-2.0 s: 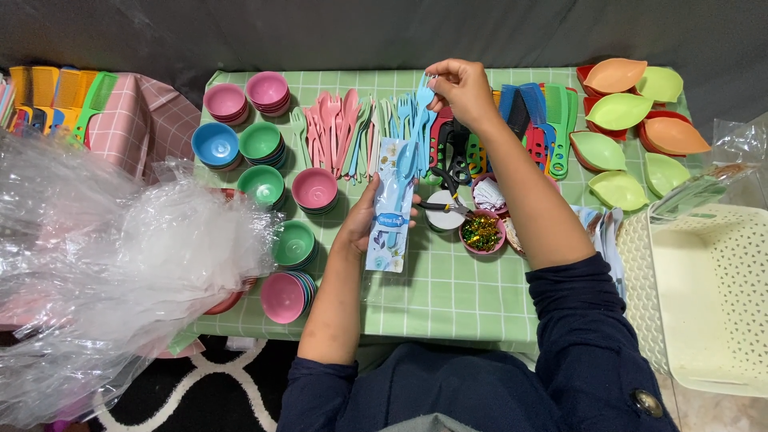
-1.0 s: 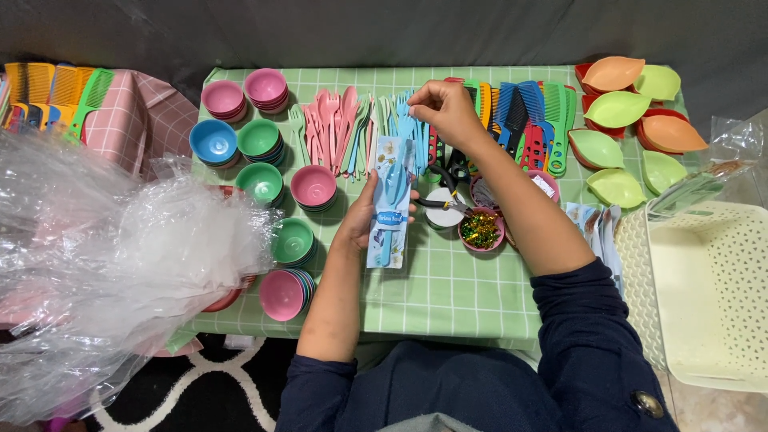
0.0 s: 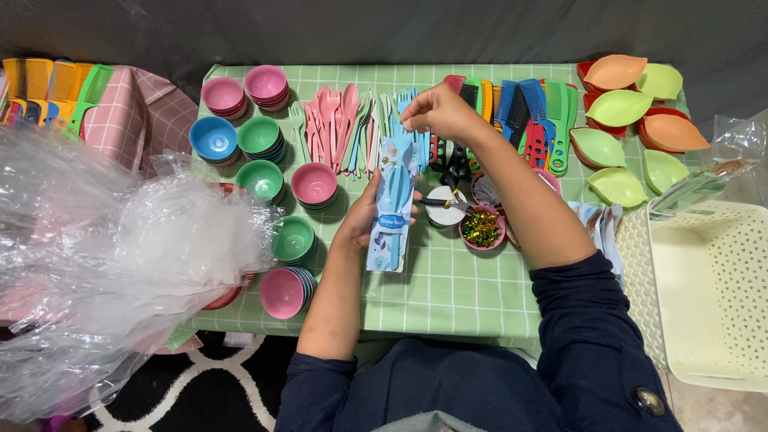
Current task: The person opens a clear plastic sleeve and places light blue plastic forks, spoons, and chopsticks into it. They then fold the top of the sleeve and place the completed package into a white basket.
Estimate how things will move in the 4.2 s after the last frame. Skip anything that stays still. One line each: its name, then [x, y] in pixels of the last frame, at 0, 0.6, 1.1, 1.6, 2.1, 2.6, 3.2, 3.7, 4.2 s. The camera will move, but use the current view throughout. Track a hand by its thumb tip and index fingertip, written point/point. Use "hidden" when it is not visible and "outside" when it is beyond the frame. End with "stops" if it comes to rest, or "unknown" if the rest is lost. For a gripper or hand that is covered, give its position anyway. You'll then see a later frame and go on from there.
light blue plastic fork: [400, 166] [397, 193] [404, 184] [406, 181] [406, 178] [407, 188] [399, 208] [398, 208] [397, 214]
left hand: [379, 166]/[416, 188] [382, 169]/[416, 190] [400, 185]/[417, 202] [395, 175]/[416, 194] [401, 179]/[418, 196] [403, 178]/[420, 198] [397, 173]/[419, 197] [395, 174]/[420, 196] [400, 177]/[421, 200]
right hand: [406, 125]/[401, 121] [401, 149]/[397, 149] [414, 143]/[411, 142] [418, 138]/[415, 136] [420, 132]/[416, 132] [420, 150]/[416, 146] [411, 146]/[410, 161] [420, 161]/[415, 155] [420, 173]/[414, 172]

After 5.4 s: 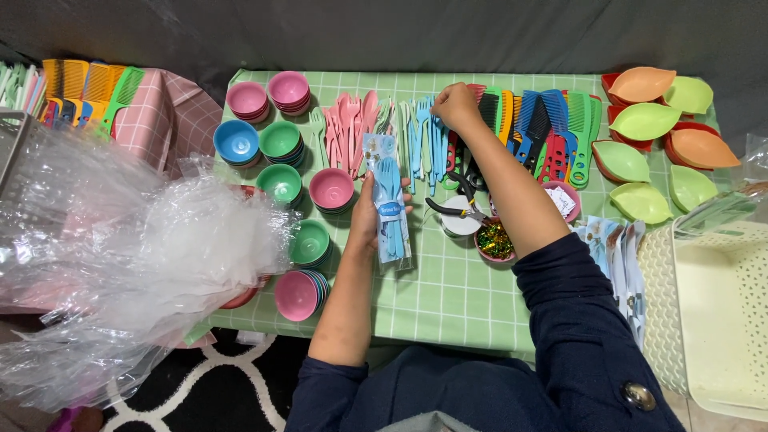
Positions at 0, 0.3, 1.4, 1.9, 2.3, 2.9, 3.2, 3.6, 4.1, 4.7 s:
clear plastic sleeve with blue printed card and spoon: [388, 200] [389, 200] [392, 200] [390, 202] [390, 202] [384, 200] [384, 201] [386, 201] [410, 216] [412, 218]
light blue plastic fork: [390, 206] [390, 207] [394, 207] [392, 208] [392, 209] [387, 206] [388, 206] [389, 207] [409, 228] [411, 230]
pair of light blue chopsticks: hidden hidden [465, 106] [469, 72] [531, 120] [511, 316] [500, 304] [467, 284] [463, 244] [452, 247]
left hand: [371, 168]/[402, 174] [371, 170]/[401, 176] [376, 174]/[399, 170] [374, 174]/[399, 170] [373, 175]/[402, 173] [366, 171]/[393, 169] [366, 172]/[393, 169] [367, 174]/[398, 170] [388, 189]/[438, 190] [396, 190]/[441, 190]
right hand: [433, 111]/[433, 109] [429, 115]/[433, 109] [434, 98]/[441, 93] [461, 61]/[449, 62] [531, 104]/[514, 100] [504, 312]/[487, 311] [497, 301]/[483, 301] [469, 295]/[458, 292] [468, 271]/[451, 267] [455, 266]/[444, 266]

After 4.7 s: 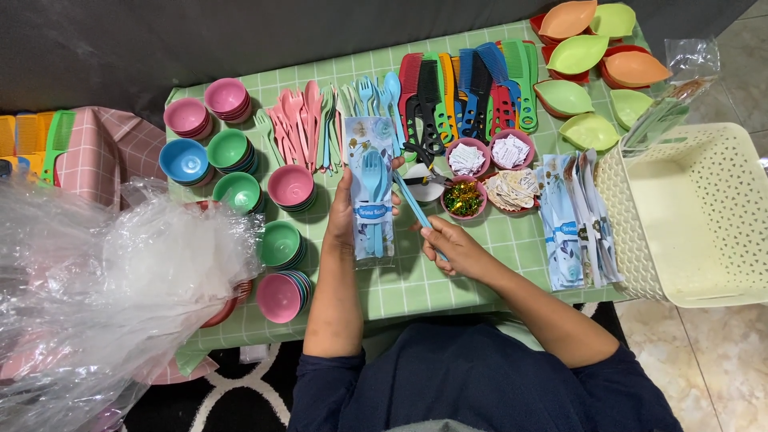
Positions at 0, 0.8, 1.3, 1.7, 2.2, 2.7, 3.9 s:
clear plastic sleeve with blue printed card and spoon: [371, 191] [363, 190] [351, 186] [357, 186] [358, 186] [381, 193] [386, 190]
light blue plastic fork: [372, 203] [366, 202] [357, 194] [362, 195] [363, 195] [383, 205] [385, 204]
pair of light blue chopsticks: [418, 211] [411, 212] [427, 163] [433, 146] [437, 131] [433, 30] [426, 38]
left hand: [347, 167]/[393, 158] [338, 167]/[382, 152] [317, 167]/[361, 142] [323, 167]/[364, 143] [326, 168]/[366, 145] [356, 169]/[403, 160] [364, 161]/[406, 173]
right hand: [425, 229]/[415, 232] [418, 231]/[410, 223] [465, 180]/[468, 163] [476, 148]/[491, 126] [484, 121]/[504, 101] outside outside

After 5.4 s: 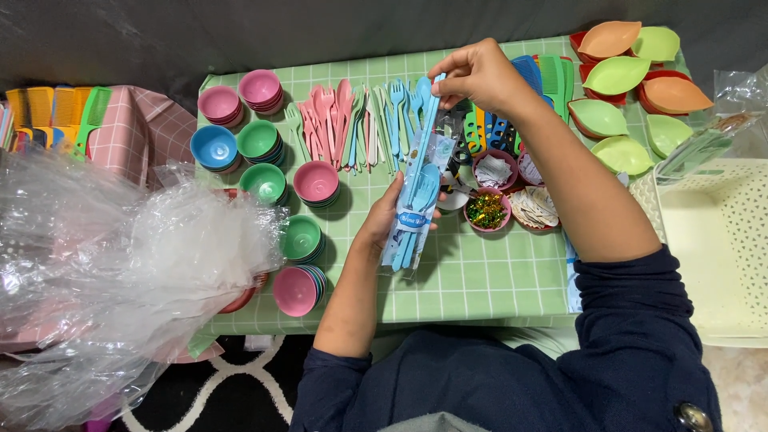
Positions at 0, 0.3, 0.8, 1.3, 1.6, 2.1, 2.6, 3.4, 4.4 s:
clear plastic sleeve with blue printed card and spoon: [416, 202] [417, 202] [413, 202] [408, 200] [407, 199] [408, 201] [426, 199] [427, 225] [426, 215]
pair of light blue chopsticks: [424, 140] [417, 154] [412, 171] [403, 180] [400, 181] [401, 189] hidden hidden hidden
left hand: [402, 173]/[440, 181] [402, 173]/[440, 181] [399, 172]/[438, 179] [393, 169]/[432, 175] [387, 171]/[432, 172] [389, 176]/[432, 173] [433, 219]/[435, 203] [425, 219]/[423, 195] [398, 194]/[395, 186]
right hand: [430, 90]/[428, 80] [420, 105]/[417, 94] [415, 114]/[412, 107] [405, 118]/[404, 116] [399, 111]/[433, 127] [397, 127]/[407, 120] [420, 167]/[429, 169] [428, 203]/[425, 161] [443, 194]/[441, 188]

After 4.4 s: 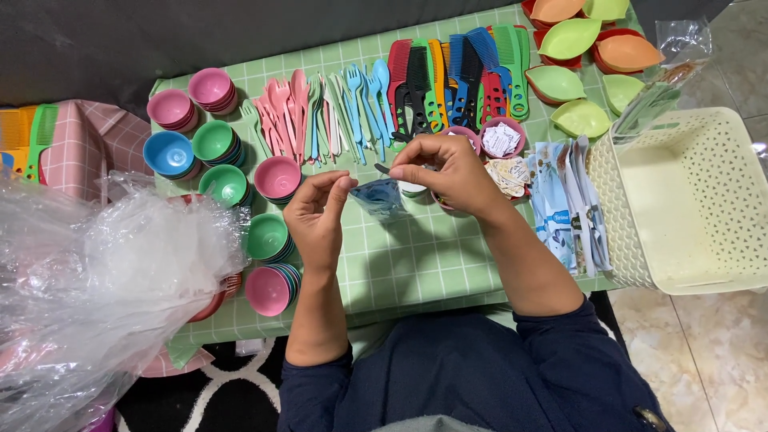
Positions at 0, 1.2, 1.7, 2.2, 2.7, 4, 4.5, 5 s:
clear plastic sleeve with blue printed card and spoon: [380, 198] [362, 162] [360, 164] [361, 160] [356, 154] [348, 164] [349, 170] [347, 179]
pair of light blue chopsticks: hidden [355, 176] [352, 177] [353, 173] [350, 168] [345, 177] [345, 182] [343, 189]
left hand: [349, 180]/[346, 172] [370, 190]/[372, 175] [372, 214]/[354, 180] [375, 213]/[353, 180] [379, 216]/[350, 180] [390, 220]/[368, 187] [392, 225]/[374, 194] [398, 225]/[380, 198]
right hand: [394, 174]/[391, 168] [380, 229]/[390, 226] [376, 228]/[381, 215] [385, 226]/[387, 204] [400, 216]/[396, 206] [405, 223]/[409, 184] [415, 213]/[410, 200] [409, 222]/[408, 196]

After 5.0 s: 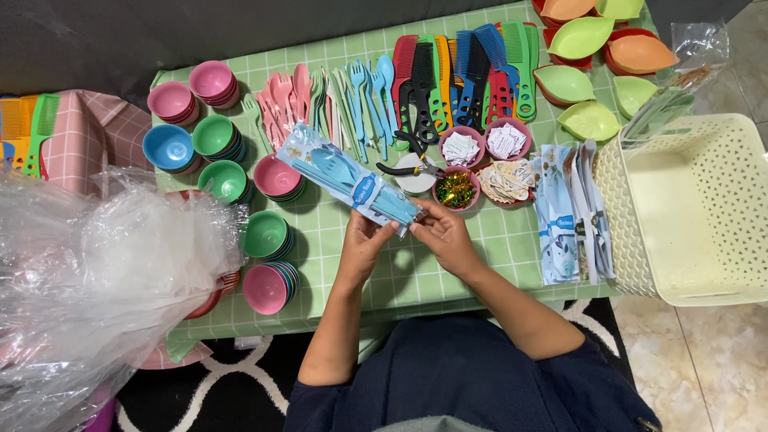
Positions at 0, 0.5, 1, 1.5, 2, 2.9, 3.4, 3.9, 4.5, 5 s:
clear plastic sleeve with blue printed card and spoon: [348, 179] [346, 184] [352, 185] [348, 180] [391, 201] [401, 176] [409, 199] [414, 204] [407, 209] [409, 213]
light blue plastic fork: [361, 186] [358, 190] [361, 191] [361, 194] [391, 216] [395, 185] hidden hidden hidden hidden
pair of light blue chopsticks: [343, 190] [342, 194] [346, 194] [341, 193] [377, 205] [391, 171] hidden hidden hidden hidden
left hand: [399, 227]/[381, 199] [388, 214]/[382, 202] [384, 209]/[376, 192] [386, 216]/[379, 195] [390, 248]/[395, 224] [338, 215]/[340, 202] [378, 241]/[371, 219] [413, 214]/[410, 196] [386, 189]/[388, 184] [383, 195]/[387, 197]
right hand: [410, 225]/[409, 198] [411, 224]/[408, 204] [415, 223]/[413, 208] [402, 225]/[401, 212] [408, 139]/[404, 114] [459, 139]/[461, 128] [421, 173]/[421, 137] [422, 198]/[417, 152] [425, 184]/[421, 173] [427, 188]/[431, 195]

